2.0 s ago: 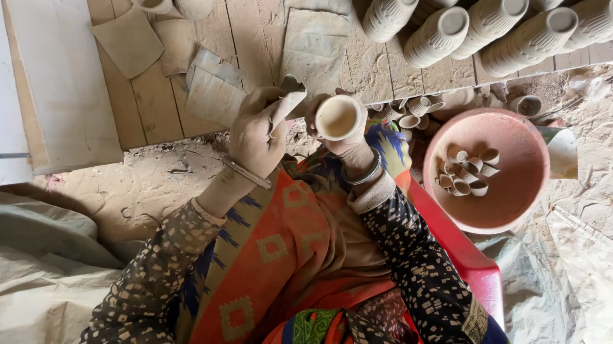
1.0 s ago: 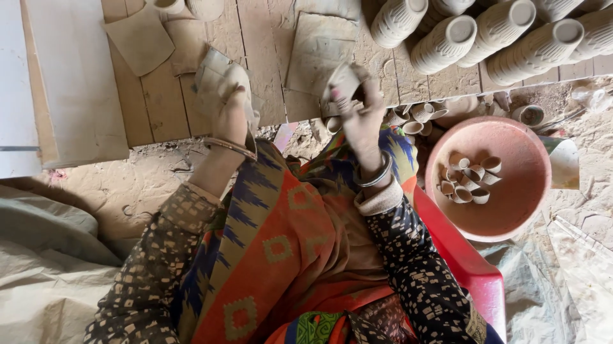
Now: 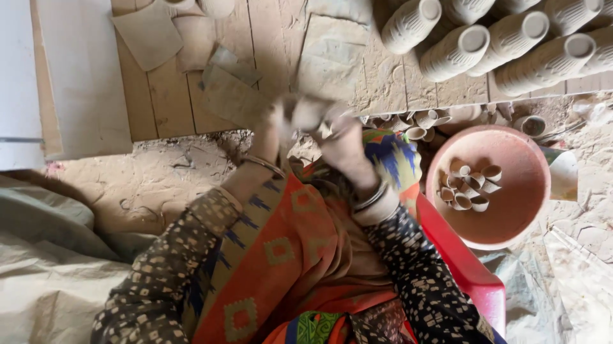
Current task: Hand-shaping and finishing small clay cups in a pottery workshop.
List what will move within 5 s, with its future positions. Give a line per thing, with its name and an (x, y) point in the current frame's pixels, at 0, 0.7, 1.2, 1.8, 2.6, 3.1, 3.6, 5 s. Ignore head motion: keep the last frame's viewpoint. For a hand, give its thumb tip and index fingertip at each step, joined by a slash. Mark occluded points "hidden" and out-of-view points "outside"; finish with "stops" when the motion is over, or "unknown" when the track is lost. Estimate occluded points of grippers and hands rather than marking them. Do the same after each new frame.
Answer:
small ribbed clay cup: (308, 113) (356, 121) (327, 127) (307, 127) (309, 135) (309, 144) (353, 122) (330, 120)
dusty piece of sandpaper: (285, 119) (273, 83) (327, 136) (313, 158) (317, 143) (299, 133) (313, 101) (325, 128)
left hand: (275, 108)/(288, 103) (269, 91)/(276, 75) (337, 155)/(340, 139) (313, 140)/(311, 141) (315, 162)/(316, 145) (305, 162)/(308, 145) (308, 119)/(318, 111) (336, 141)/(340, 122)
right hand: (305, 131)/(311, 111) (367, 96)/(330, 108) (336, 121)/(319, 117) (322, 111)/(305, 111) (324, 117)/(304, 124) (320, 115)/(299, 128) (373, 108)/(341, 106) (336, 112)/(317, 106)

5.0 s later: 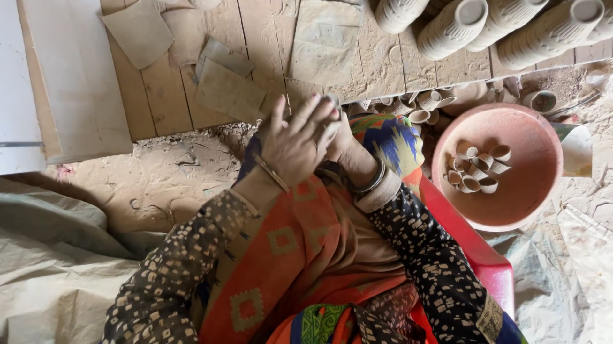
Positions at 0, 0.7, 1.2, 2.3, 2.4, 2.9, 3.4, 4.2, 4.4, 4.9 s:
small ribbed clay cup: (329, 115) (327, 119) (332, 120) (305, 106) (311, 103) (341, 110) (395, 123) (405, 149) (410, 158) (377, 173)
dusty piece of sandpaper: (320, 124) (312, 114) (313, 115) (287, 125) (288, 122) (325, 82) (389, 69) (405, 164) (414, 175) (377, 160)
left hand: (332, 138)/(336, 117) (326, 126)/(328, 108) (337, 145)/(339, 114) (273, 92)/(291, 92) (275, 89)/(287, 74) (316, 79)/(338, 66) (381, 70)/(402, 54) (406, 168)/(412, 117) (411, 193)/(424, 150) (358, 153)/(371, 108)
right hand: (334, 106)/(314, 101) (315, 110)/(319, 99) (332, 104)/(310, 106) (330, 98)/(321, 88) (336, 101)/(332, 104) (367, 123)/(357, 114) (398, 152)/(395, 137) (395, 167)/(391, 162) (399, 170)/(394, 160) (369, 189)/(369, 181)

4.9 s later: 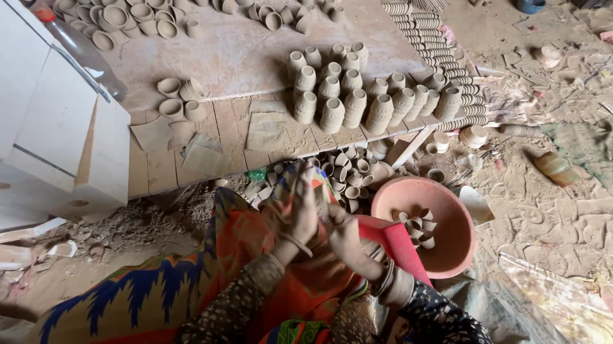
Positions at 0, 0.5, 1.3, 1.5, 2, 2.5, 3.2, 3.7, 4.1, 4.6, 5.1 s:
small ribbed clay cup: (324, 205) (328, 203) (334, 208) (336, 206) (343, 199) (357, 196) (347, 207) (346, 214) (348, 217) (335, 219) (335, 217)
dusty piece of sandpaper: (317, 186) (315, 191) (319, 190) (312, 188) (293, 180) (334, 203) (334, 202) (330, 208) (326, 211) (322, 206) (316, 208)
left hand: (303, 179)/(307, 160) (301, 172)/(302, 153) (307, 175)/(308, 156) (331, 210)/(340, 188) (268, 177)/(291, 159) (359, 229)/(353, 199) (345, 218)/(343, 197) (338, 220)/(339, 201) (347, 227)/(341, 207) (325, 208)/(328, 204) (308, 209)/(319, 199)
right hand: (321, 219)/(320, 212) (328, 218)/(328, 217) (340, 224)/(339, 222) (349, 215)/(348, 204) (356, 217)/(352, 208) (358, 215)/(354, 204) (351, 223)/(347, 215) (349, 224)/(344, 214) (350, 223)/(342, 216) (344, 233)/(337, 228) (345, 237)/(338, 220)

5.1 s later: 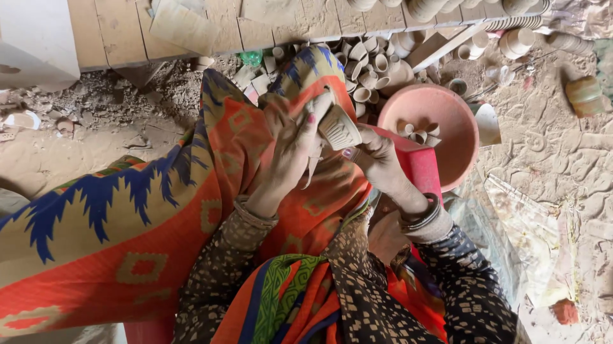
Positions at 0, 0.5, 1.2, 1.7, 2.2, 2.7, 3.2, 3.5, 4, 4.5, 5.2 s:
small ribbed clay cup: (339, 128) (345, 127) (349, 122) (359, 119) (354, 126) (351, 124) (349, 129) (338, 137) (345, 129) (349, 135) (333, 134)
dusty piece of sandpaper: (319, 115) (309, 113) (321, 111) (343, 131) (339, 127) (307, 107) (334, 123) (319, 115) (317, 112) (325, 111) (313, 110)
left hand: (309, 115)/(323, 104) (291, 112)/(311, 92) (316, 130)/(325, 103) (348, 147)/(337, 109) (346, 139)/(340, 108) (287, 113)/(308, 90) (338, 142)/(333, 107) (320, 129)/(322, 106) (295, 125)/(315, 98) (305, 137)/(306, 105) (287, 131)/(297, 102)
right hand: (346, 153)/(342, 133) (351, 153)/(350, 138) (352, 146)/(352, 132) (357, 139)/(358, 128) (349, 150)/(353, 146) (361, 147)/(363, 130) (349, 148)/(345, 138) (347, 157)/(342, 148) (352, 152)/(350, 138) (351, 153)/(350, 143) (343, 147)/(342, 137)

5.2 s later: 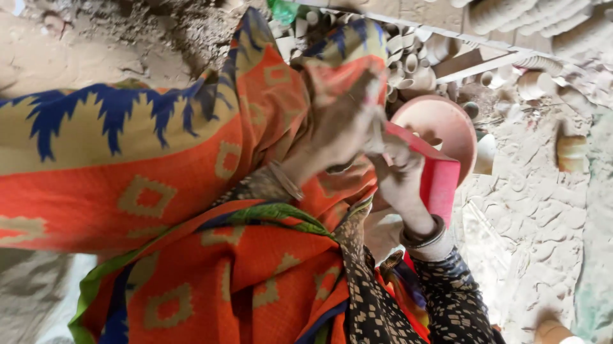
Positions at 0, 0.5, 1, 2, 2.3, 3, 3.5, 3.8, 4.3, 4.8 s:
small ribbed clay cup: (374, 134) (384, 125) (405, 121) (396, 124) (393, 127) (392, 122) (382, 126) (389, 123) (396, 120) (400, 120)
dusty piece of sandpaper: (372, 103) (372, 101) (398, 127) (382, 145) (370, 130) (366, 128) (363, 119) (376, 137) (363, 130) (371, 122)
left hand: (340, 114)/(356, 89) (361, 102)/(388, 87) (390, 150)/(400, 106) (384, 162)/(397, 123) (393, 161)/(398, 130) (390, 155)/(394, 132) (379, 125)/(385, 104) (373, 157)/(382, 133) (391, 158)/(392, 136) (389, 151)/(394, 127)
right hand: (378, 150)/(383, 140) (385, 147)/(389, 128) (404, 141)/(399, 113) (419, 124)/(404, 113) (414, 128)/(402, 117) (410, 123)/(400, 116) (409, 124)/(397, 111) (413, 124)/(396, 112) (408, 126)/(400, 112) (416, 125)/(406, 116)

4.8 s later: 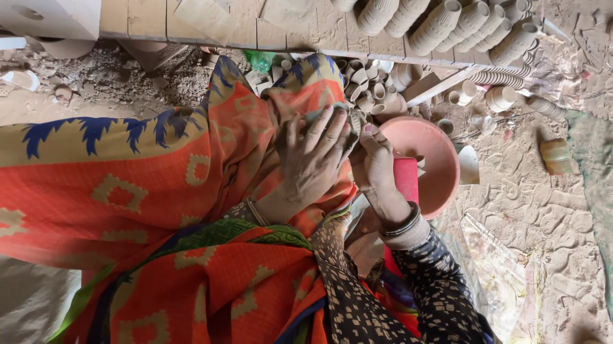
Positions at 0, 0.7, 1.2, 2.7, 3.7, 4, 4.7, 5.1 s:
small ribbed clay cup: (352, 124) (348, 130) (346, 122) (323, 150) (340, 156) (337, 149) hidden hidden
dusty piece of sandpaper: (324, 126) (327, 119) (294, 116) (309, 143) (330, 156) (316, 141) (332, 159) (330, 166)
left hand: (344, 150)/(344, 127) (345, 135)/(341, 112) (299, 122)/(304, 104) (302, 119)/(329, 110) (345, 174)/(337, 125) (327, 155)/(324, 116) (347, 208)/(371, 197) (337, 121)/(350, 102)
right hand: (367, 127)/(356, 120) (364, 126)/(352, 121) (372, 123)/(359, 113) (322, 167)/(333, 136) (351, 143)/(331, 133) (339, 154)/(331, 132) (337, 161)/(335, 144) (348, 144)/(342, 122)

